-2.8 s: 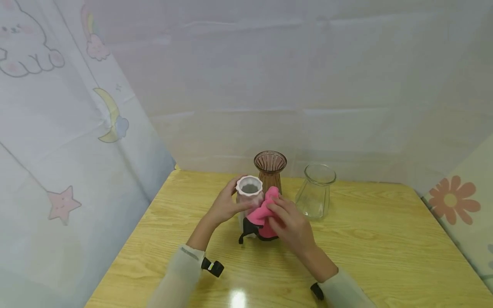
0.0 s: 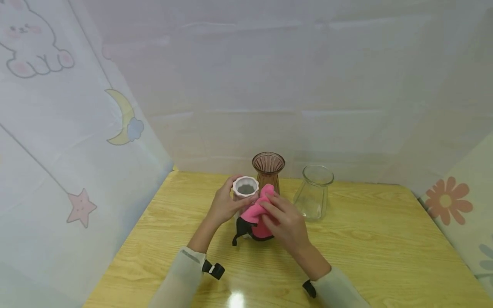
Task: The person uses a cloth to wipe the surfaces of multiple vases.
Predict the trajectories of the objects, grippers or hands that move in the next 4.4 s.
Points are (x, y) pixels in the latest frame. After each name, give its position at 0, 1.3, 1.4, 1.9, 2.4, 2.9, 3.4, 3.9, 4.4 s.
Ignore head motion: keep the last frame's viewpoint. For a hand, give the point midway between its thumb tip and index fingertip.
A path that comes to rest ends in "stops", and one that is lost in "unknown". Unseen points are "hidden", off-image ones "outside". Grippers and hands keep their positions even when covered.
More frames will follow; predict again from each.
pink cloth with black edging: (258, 215) (255, 229) (255, 229) (255, 227) (256, 216) (255, 219) (254, 224) (255, 230) (257, 228)
right hand: (267, 210) (262, 222) (262, 222) (264, 220) (264, 210) (262, 211) (263, 218) (263, 223) (266, 222)

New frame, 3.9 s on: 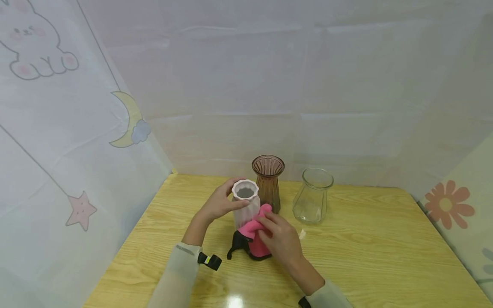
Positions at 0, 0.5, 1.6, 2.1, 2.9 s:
pink cloth with black edging: (255, 233) (257, 231) (252, 220) (253, 226) (254, 225)
right hand: (263, 225) (266, 224) (260, 214) (260, 222) (262, 222)

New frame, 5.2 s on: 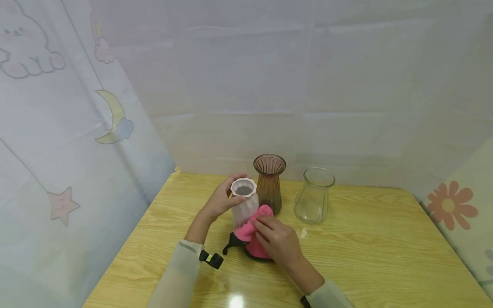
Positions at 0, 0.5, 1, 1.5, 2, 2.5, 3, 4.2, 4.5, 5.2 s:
pink cloth with black edging: (254, 233) (256, 218) (255, 221) (254, 231) (254, 231) (255, 217) (254, 221) (255, 234) (257, 224) (255, 223)
right hand: (259, 227) (261, 211) (258, 214) (257, 226) (258, 223) (259, 211) (256, 215) (258, 225) (262, 217) (258, 216)

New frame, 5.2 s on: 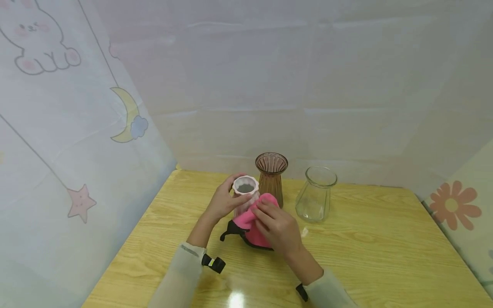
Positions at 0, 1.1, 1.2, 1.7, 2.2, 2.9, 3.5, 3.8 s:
pink cloth with black edging: (257, 222) (257, 237) (257, 234) (259, 220) (257, 219) (257, 228) stops
right hand: (259, 215) (260, 227) (262, 225) (263, 212) (259, 210) (261, 220) stops

